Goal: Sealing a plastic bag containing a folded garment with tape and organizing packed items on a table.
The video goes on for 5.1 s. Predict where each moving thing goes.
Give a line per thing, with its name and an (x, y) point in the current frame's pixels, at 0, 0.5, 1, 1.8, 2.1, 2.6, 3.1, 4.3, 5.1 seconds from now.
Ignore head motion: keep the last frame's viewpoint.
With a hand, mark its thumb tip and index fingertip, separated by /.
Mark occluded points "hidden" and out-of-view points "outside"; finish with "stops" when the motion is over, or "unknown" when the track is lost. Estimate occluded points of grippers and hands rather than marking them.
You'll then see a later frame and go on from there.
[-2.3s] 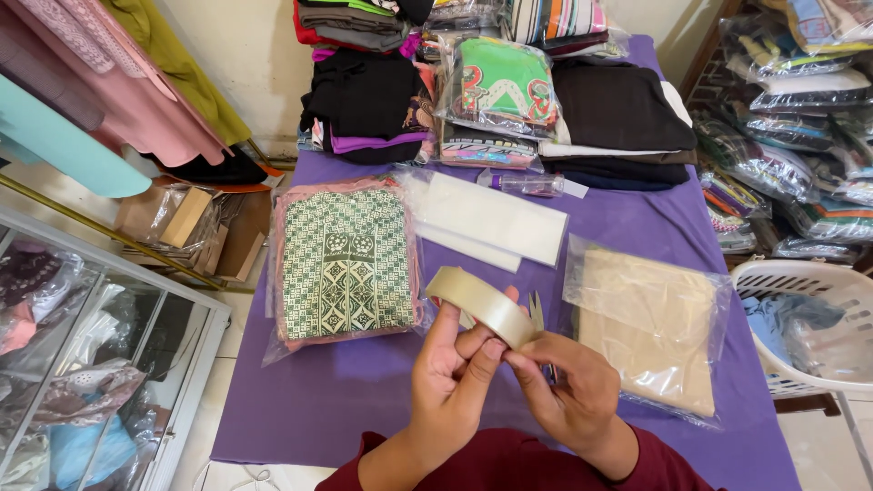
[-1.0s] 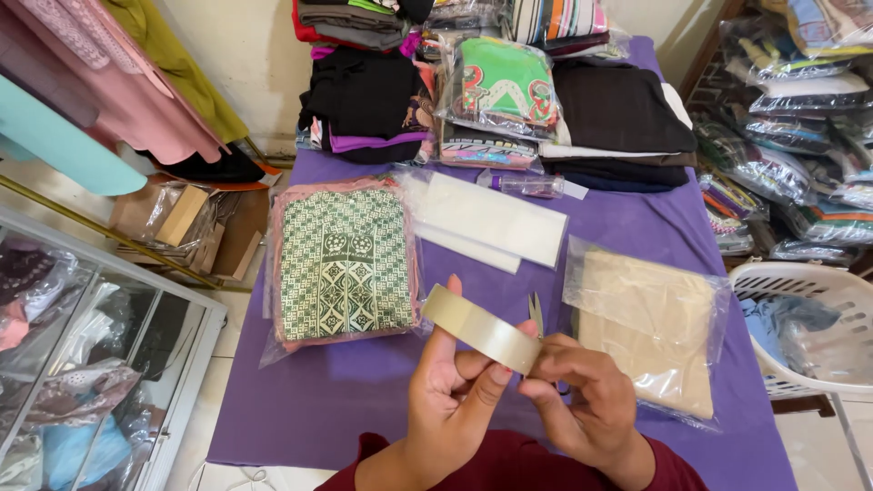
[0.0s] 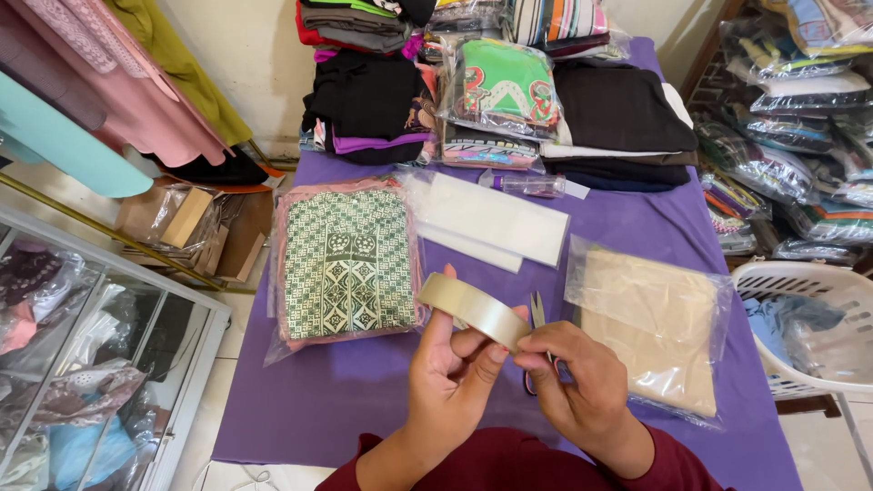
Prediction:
roll of clear tape: (475, 312) (453, 293) (461, 294) (448, 304) (442, 308) (467, 328) (458, 322) (474, 339) (479, 345)
left hand: (499, 346)/(447, 275) (429, 297)/(441, 266) (425, 292)/(444, 263) (470, 296)/(448, 256) (475, 302)/(448, 259) (491, 313)/(479, 281) (488, 313)/(466, 277) (490, 321)/(497, 314) (492, 326)/(502, 319)
right hand: (521, 352)/(533, 340) (563, 350)/(561, 360) (522, 348)/(523, 349) (554, 333)/(565, 286) (547, 330)/(542, 318) (542, 316)/(532, 317) (564, 320)/(565, 316) (546, 351)/(545, 348) (533, 329)/(536, 329)

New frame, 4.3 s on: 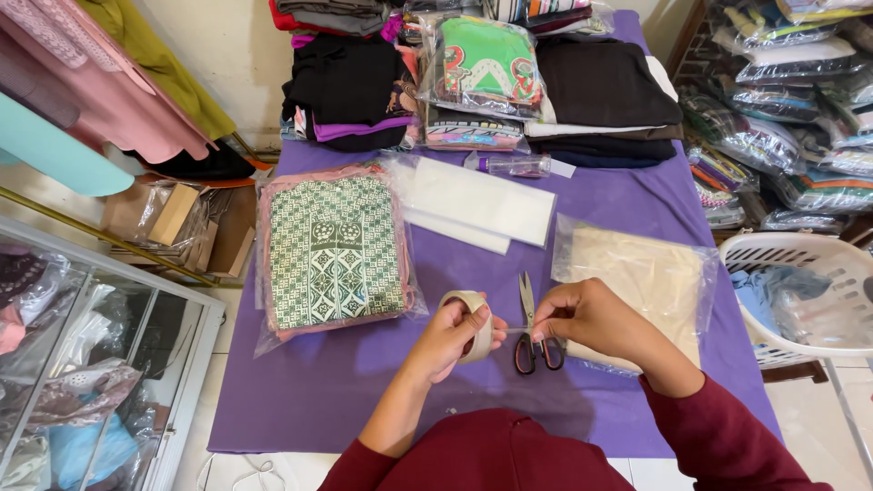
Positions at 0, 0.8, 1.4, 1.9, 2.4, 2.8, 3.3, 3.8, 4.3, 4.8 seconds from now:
roll of clear tape: (467, 325) (471, 330) (462, 326) (467, 329) (471, 333) (469, 333) (486, 342) (492, 365) stops
left hand: (482, 306)/(489, 299) (484, 311)/(494, 304) (479, 310)/(482, 295) (484, 314)/(489, 302) (492, 320)/(495, 310) (488, 318)/(492, 310) (480, 321)/(492, 340) (499, 339)/(501, 333) (486, 362)/(477, 323) (483, 363)/(481, 351)
right hand: (537, 333)/(537, 330) (524, 312)/(527, 311) (533, 333)/(526, 323) (535, 338)/(525, 337) (538, 319)/(533, 298) (533, 328)/(531, 329) (512, 328)/(497, 309) (496, 324)/(506, 328) (546, 361)/(556, 346) (544, 364)/(561, 365)

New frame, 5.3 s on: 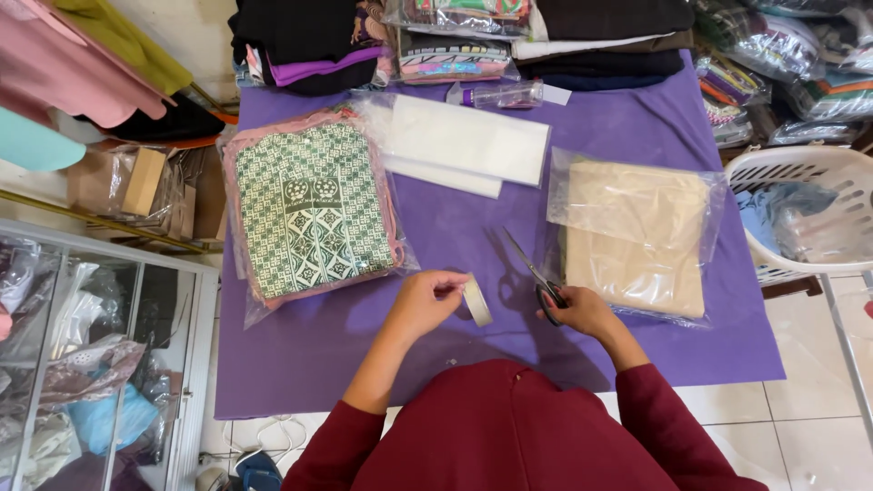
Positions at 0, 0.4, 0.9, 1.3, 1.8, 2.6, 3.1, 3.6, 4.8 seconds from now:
black-handled scissors: (542, 281) (534, 291) (512, 290) (517, 292) (517, 295) (513, 296) (539, 259) (519, 266) (564, 291)
left hand: (460, 291)/(467, 276) (461, 279)/(465, 269) (466, 284)/(471, 274) (445, 263)/(449, 252) (427, 311)/(428, 305) (424, 325)/(426, 300) (471, 276)/(471, 276) (462, 272)/(472, 259) (482, 298)/(483, 253)
right hand: (544, 307)/(552, 310) (564, 350)/(568, 280) (532, 320)/(535, 278) (535, 311)/(543, 290) (533, 321)/(544, 297) (532, 317)/(539, 300) (554, 291)/(563, 264) (473, 292)/(491, 282) (570, 351)/(588, 300)

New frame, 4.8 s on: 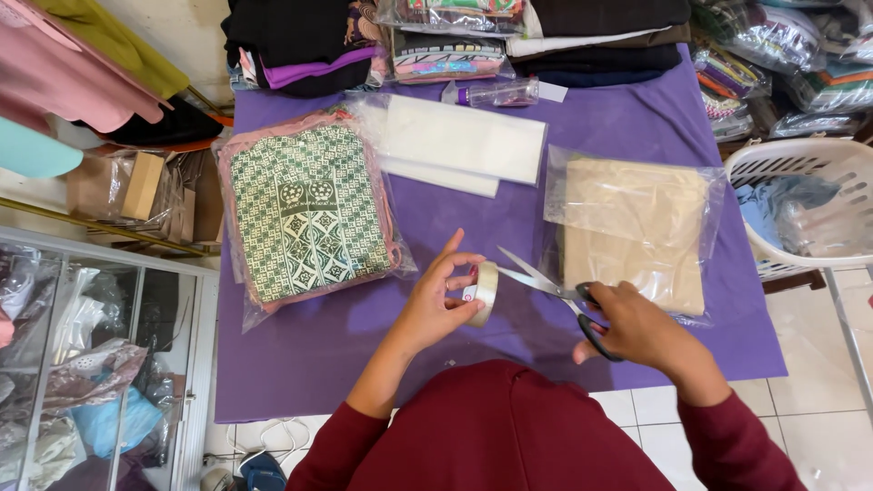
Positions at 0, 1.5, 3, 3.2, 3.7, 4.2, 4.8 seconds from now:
roll of clear tape: (480, 293) (460, 289) (460, 289) (460, 289) (465, 277) (478, 300) (488, 280)
black-handled scissors: (563, 296) (519, 294) stops
left hand: (480, 305)/(480, 260) (517, 336)/(529, 290) (611, 262)/(585, 208) (607, 262)/(583, 208) (478, 265)/(449, 241) (483, 350)/(494, 347) (479, 325)/(484, 321)
right hand: (569, 357)/(587, 305) (537, 309)/(533, 314) (605, 219)/(604, 242) (596, 222)/(605, 255) (603, 250)/(629, 274) (596, 253)/(619, 281) (510, 330)/(528, 289)

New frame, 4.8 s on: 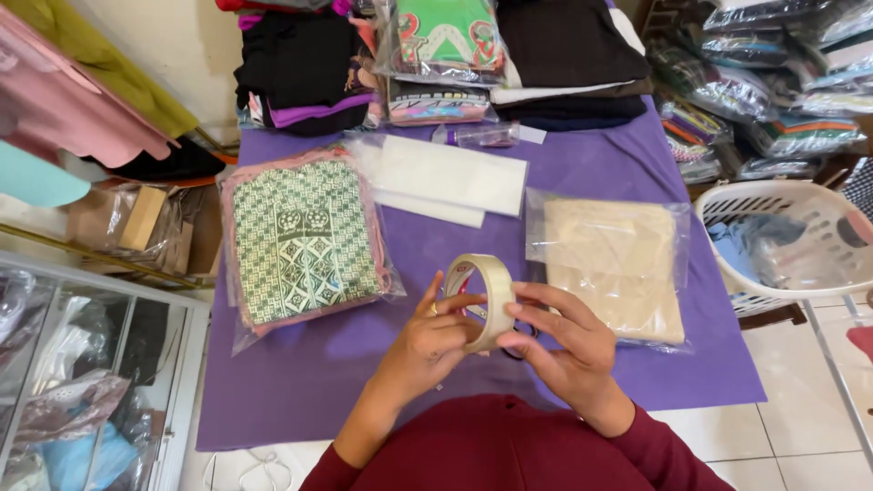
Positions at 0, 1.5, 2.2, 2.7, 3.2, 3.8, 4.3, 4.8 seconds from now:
roll of clear tape: (479, 301) (465, 296) (467, 295) (467, 298) (464, 296) (463, 294) (460, 290) (456, 289)
left hand: (469, 343)/(474, 339) (466, 337)/(464, 335) (481, 338)/(482, 337) (471, 340)/(463, 341) (459, 334)/(473, 328) (462, 334)/(473, 323) stops
right hand: (498, 344)/(514, 304) (498, 324)/(507, 298) (507, 300)/(507, 296) (514, 311)/(500, 299) (493, 337)/(504, 325) (512, 310)/(506, 305) (488, 327)/(504, 292) (489, 313)/(490, 306)

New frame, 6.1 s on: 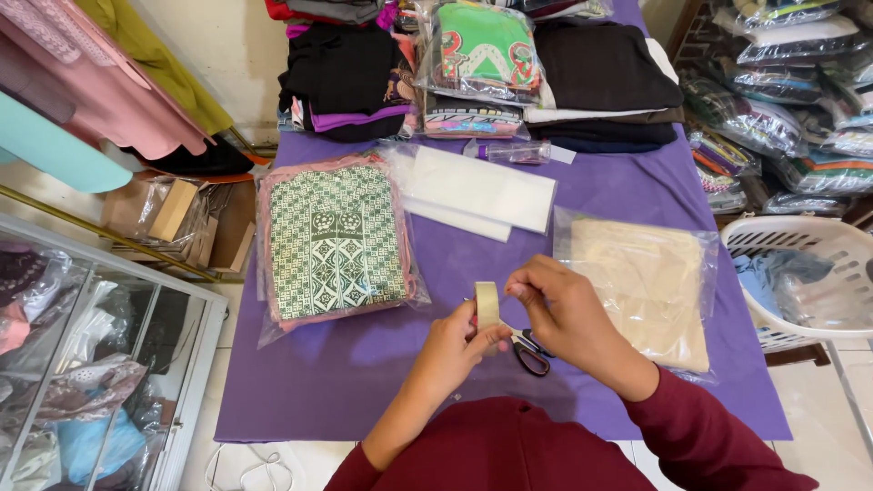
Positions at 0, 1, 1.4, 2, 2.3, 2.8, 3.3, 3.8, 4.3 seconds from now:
roll of clear tape: (486, 311) (473, 296) (506, 341) (498, 308) (509, 276) (508, 284) (512, 303) (493, 349) (493, 349)
black-handled scissors: (520, 341) (520, 341) (520, 341) (520, 341) (522, 323) (599, 312) (552, 279) (528, 321) (522, 342)
left hand: (507, 329)/(494, 314) (503, 309)/(502, 301) (519, 303)/(525, 296) (511, 286)/(514, 282) (511, 260)/(518, 254) (514, 257)/(524, 254) (512, 278)/(521, 276) (490, 274)/(497, 269) (547, 306)/(555, 287)
right hand: (516, 283)/(517, 285) (542, 290)/(546, 244) (507, 315)/(490, 293) (501, 335)/(490, 320) (525, 355)/(536, 337) (598, 373)/(613, 320) (583, 314)/(572, 266) (547, 331)/(548, 316) (559, 337)/(550, 328)

